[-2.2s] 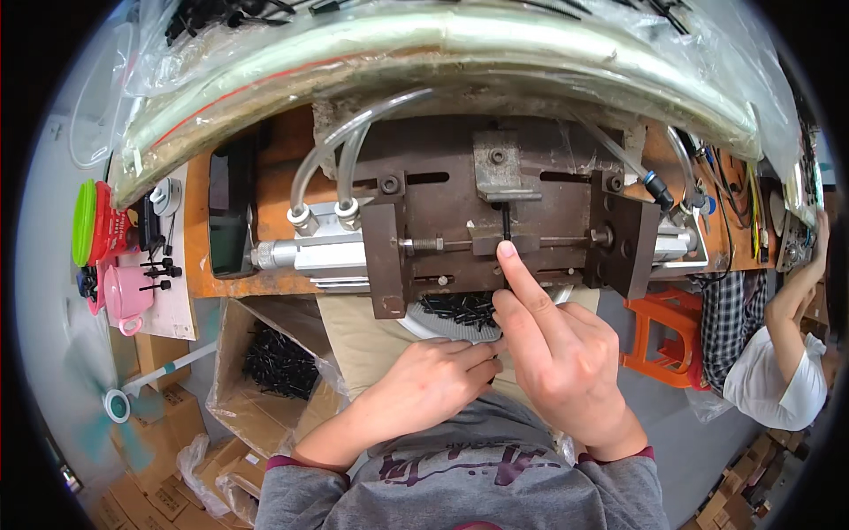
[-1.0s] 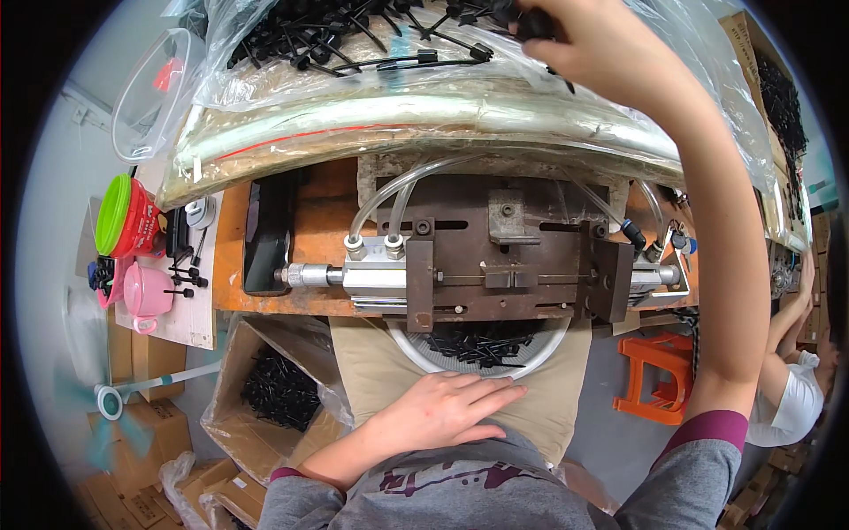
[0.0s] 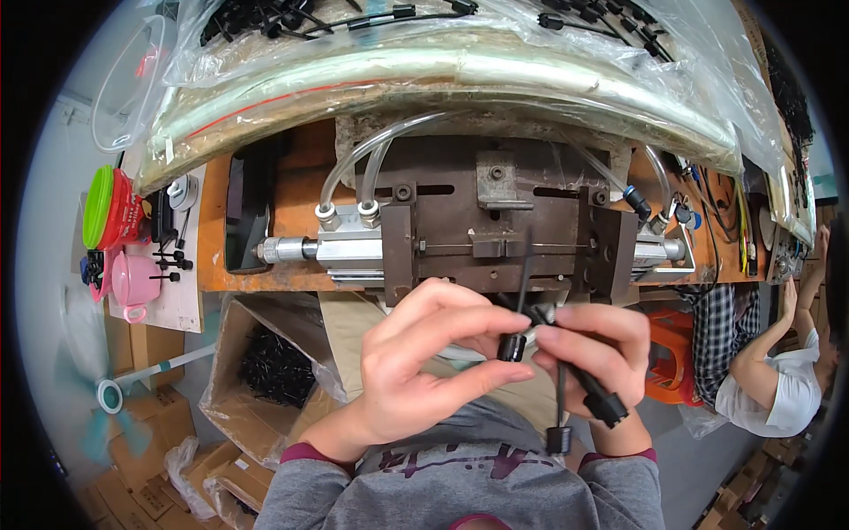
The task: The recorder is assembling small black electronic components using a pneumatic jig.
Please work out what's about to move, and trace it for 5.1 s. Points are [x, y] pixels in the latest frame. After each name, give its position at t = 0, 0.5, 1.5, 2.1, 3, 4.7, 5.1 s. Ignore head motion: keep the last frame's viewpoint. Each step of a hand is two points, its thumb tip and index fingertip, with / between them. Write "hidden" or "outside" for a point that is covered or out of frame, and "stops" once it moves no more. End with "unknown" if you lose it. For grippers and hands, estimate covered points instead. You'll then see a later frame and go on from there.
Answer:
bunch of black plastic stems: [578, 378] [608, 353] [565, 342] [599, 329] [549, 314] [567, 306] [581, 284]
black plastic stem with cap: [519, 311] [502, 251] [500, 272] hidden hidden hidden hidden
black plastic stem with cap: hidden hidden [545, 359] [502, 244] hidden hidden hidden
black plastic stem with cap: hidden hidden hidden hidden [539, 364] [500, 265] hidden
black plastic stem with cap: hidden hidden hidden hidden hidden [547, 371] [504, 271]
left hand: [518, 377]/[510, 319] [503, 323]/[505, 302] [524, 401]/[538, 364] [492, 318]/[500, 294] [537, 393]/[537, 344] [520, 371]/[528, 337] [502, 340]/[504, 318]
right hand: [535, 347]/[538, 329] [571, 321]/[591, 307] [555, 330]/[560, 303] [578, 304]/[585, 287] [535, 334]/[537, 299] [552, 333]/[553, 305] [549, 330]/[569, 301]

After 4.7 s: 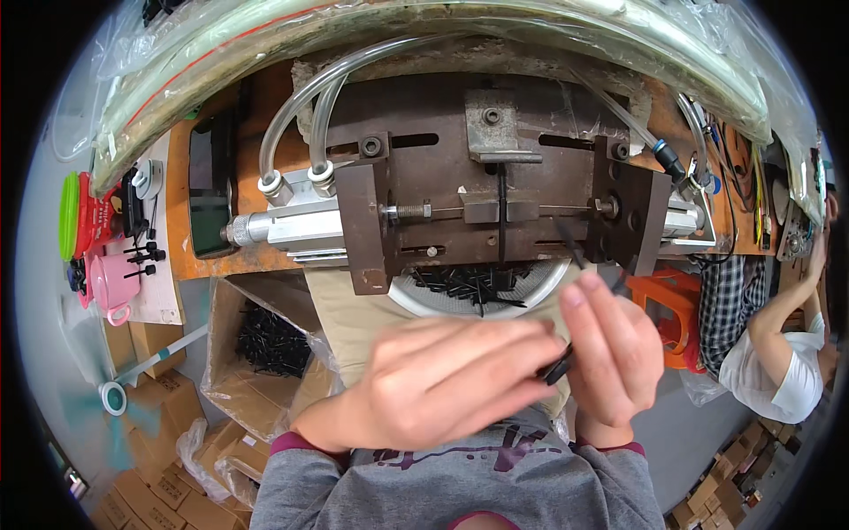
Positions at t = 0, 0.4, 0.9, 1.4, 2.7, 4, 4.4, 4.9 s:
bunch of black plastic stems: [584, 285] [603, 260] [660, 295] [566, 267] [506, 249] hidden hidden hidden
black plastic stem with cap: [558, 363] [506, 238] [502, 206] [500, 202] hidden hidden hidden hidden
left hand: [526, 359]/[537, 323] [504, 320]/[507, 298] [494, 290]/[496, 273] [494, 296]/[495, 277] [469, 343]/[469, 330] [459, 326]/[460, 284] [413, 327]/[403, 294] [409, 319]/[403, 291]
right hand: [565, 315]/[569, 286] [561, 312]/[590, 283] [609, 388]/[693, 286] [542, 312]/[556, 296] [509, 316]/[507, 299] [582, 99]/[559, 66] unknown

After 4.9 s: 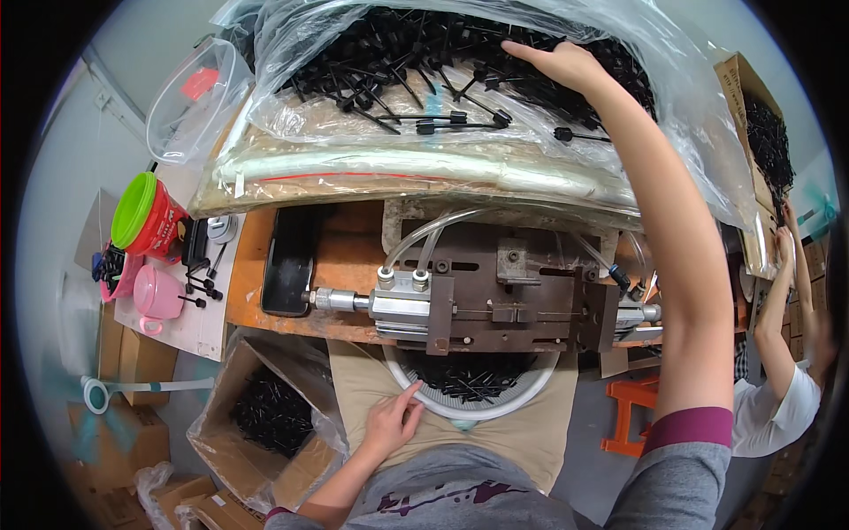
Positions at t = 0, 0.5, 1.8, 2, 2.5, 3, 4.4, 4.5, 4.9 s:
bunch of black plastic stems: hidden hidden [531, 112] [532, 111] [509, 120] [543, 45] [572, 371] [573, 372] [611, 346]
black plastic stem with cap: hidden hidden hidden hidden hidden hidden [522, 400] [521, 400] [515, 377]
left hand: [421, 408]/[420, 383] [422, 404]/[423, 383] [421, 402]/[422, 389] [421, 403]/[422, 389] [419, 403]/[422, 389] [420, 403]/[421, 389] [492, 425]/[503, 385] [494, 429]/[508, 392] [504, 423]/[507, 392]
right hand: [509, 50]/[559, 56] [498, 55]/[539, 51] [544, 130]/[537, 104] [548, 124]/[545, 104] [535, 130]/[517, 109] [545, 74]/[552, 58] [576, 370]/[570, 358] [584, 365]/[577, 355] [637, 330]/[625, 321]

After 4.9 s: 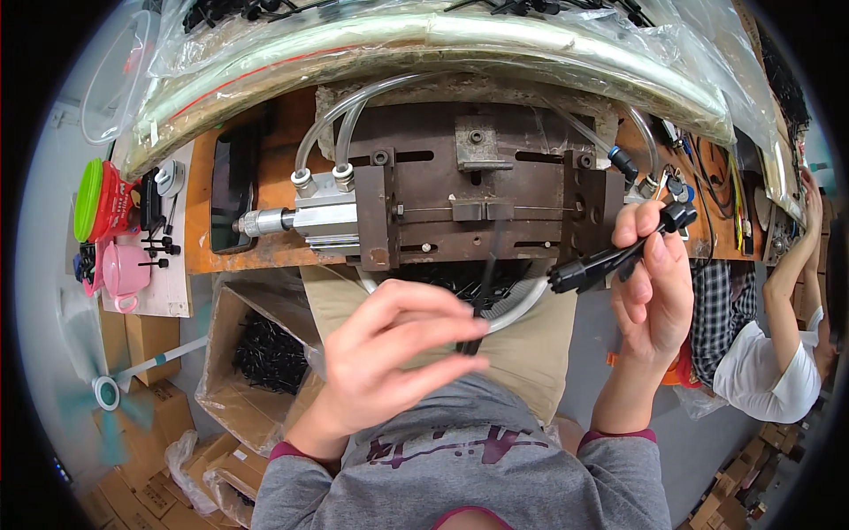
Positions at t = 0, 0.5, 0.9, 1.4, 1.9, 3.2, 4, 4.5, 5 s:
bunch of black plastic stems: [618, 257] [608, 273] [601, 281] [595, 290] [633, 270] [586, 312] [582, 312] [554, 294] [589, 291]
black plastic stem with cap: [483, 298] [484, 208] [484, 207] [485, 237] hidden hidden hidden hidden hidden
black plastic stem with cap: hidden hidden hidden [524, 345] [487, 214] hidden hidden hidden hidden
black plastic stem with cap: hidden hidden hidden hidden hidden hidden hidden [543, 347] [486, 219]
left hand: [478, 356]/[476, 317] [476, 288]/[485, 262] [476, 278]/[479, 261] [517, 378]/[521, 325] [478, 292]/[481, 269] [474, 301]/[486, 270] [481, 297]/[489, 263] [516, 375]/[535, 346] [476, 301]/[481, 278]
right hand: [653, 238]/[636, 225] [638, 261]/[627, 246] [633, 266]/[620, 251] [610, 282]/[589, 263] [628, 277]/[635, 252] [563, 286]/[576, 261] [562, 286]/[568, 262] [528, 305]/[547, 271] [571, 290]/[612, 248]

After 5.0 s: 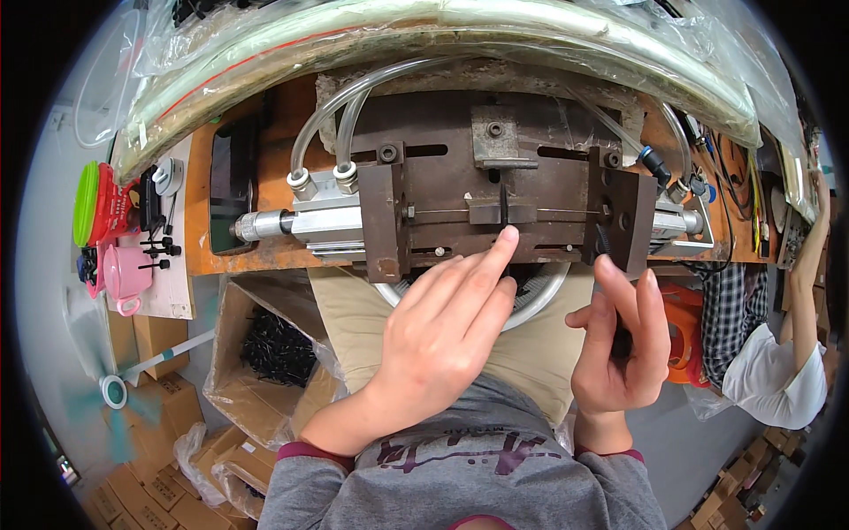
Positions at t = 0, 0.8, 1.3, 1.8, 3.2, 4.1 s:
bunch of black plastic stems: [614, 305] [624, 292] [518, 254] [505, 214] hidden hidden
left hand: [492, 307]/[498, 285] [487, 294]/[504, 266] [477, 369]/[487, 349] [480, 357]/[489, 334] [472, 338]/[475, 294] [473, 338]/[477, 300]
right hand: [594, 300]/[642, 262] [547, 337]/[607, 302] [518, 305]/[526, 285] [512, 287]/[512, 273] outside outside

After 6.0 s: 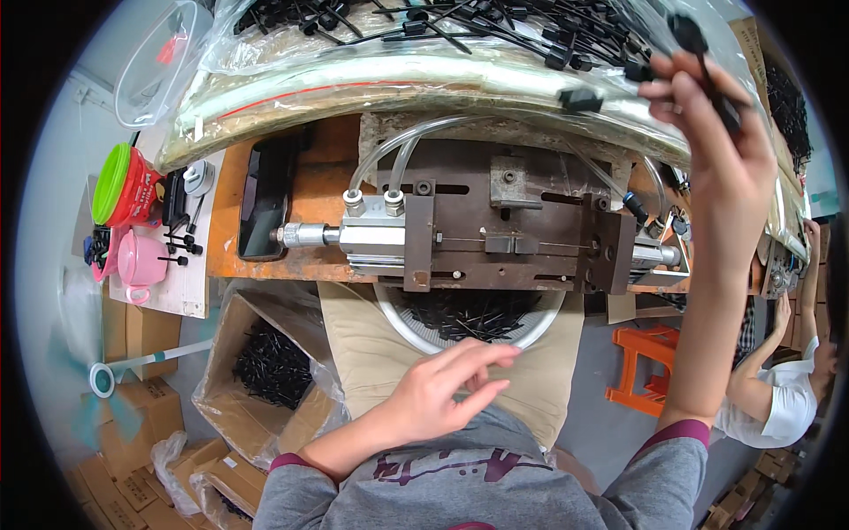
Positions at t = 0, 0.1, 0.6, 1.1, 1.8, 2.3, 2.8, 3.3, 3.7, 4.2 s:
bunch of black plastic stems: [670, 79] [652, 199] [589, 301] [643, 288] [628, 307] [613, 320] [582, 319] [609, 304] [602, 314] [604, 341]
black plastic stem with cap: hidden hidden [515, 347] [516, 252] [516, 236] [517, 234] hidden hidden hidden hidden
black plastic stem with cap: hidden hidden hidden hidden hidden [591, 341] [542, 394] [511, 254] [515, 240] [516, 239]
left hand: [496, 383]/[511, 347] [514, 395]/[514, 309] [500, 405]/[514, 343] [509, 332]/[522, 301] [508, 308]/[515, 287] [509, 324]/[522, 285] [524, 443]/[537, 394] [506, 328]/[512, 305] [501, 311]/[512, 289] [501, 309]/[510, 289]
right hand: [693, 86]/[679, 51] [658, 185]/[654, 140] [575, 308]/[581, 282] [631, 299]/[638, 276] [608, 311]/[621, 291] [588, 313]/[606, 300] [565, 327]/[569, 304] [580, 308]/[597, 294] [567, 320]/[597, 300] [558, 335]/[597, 323]

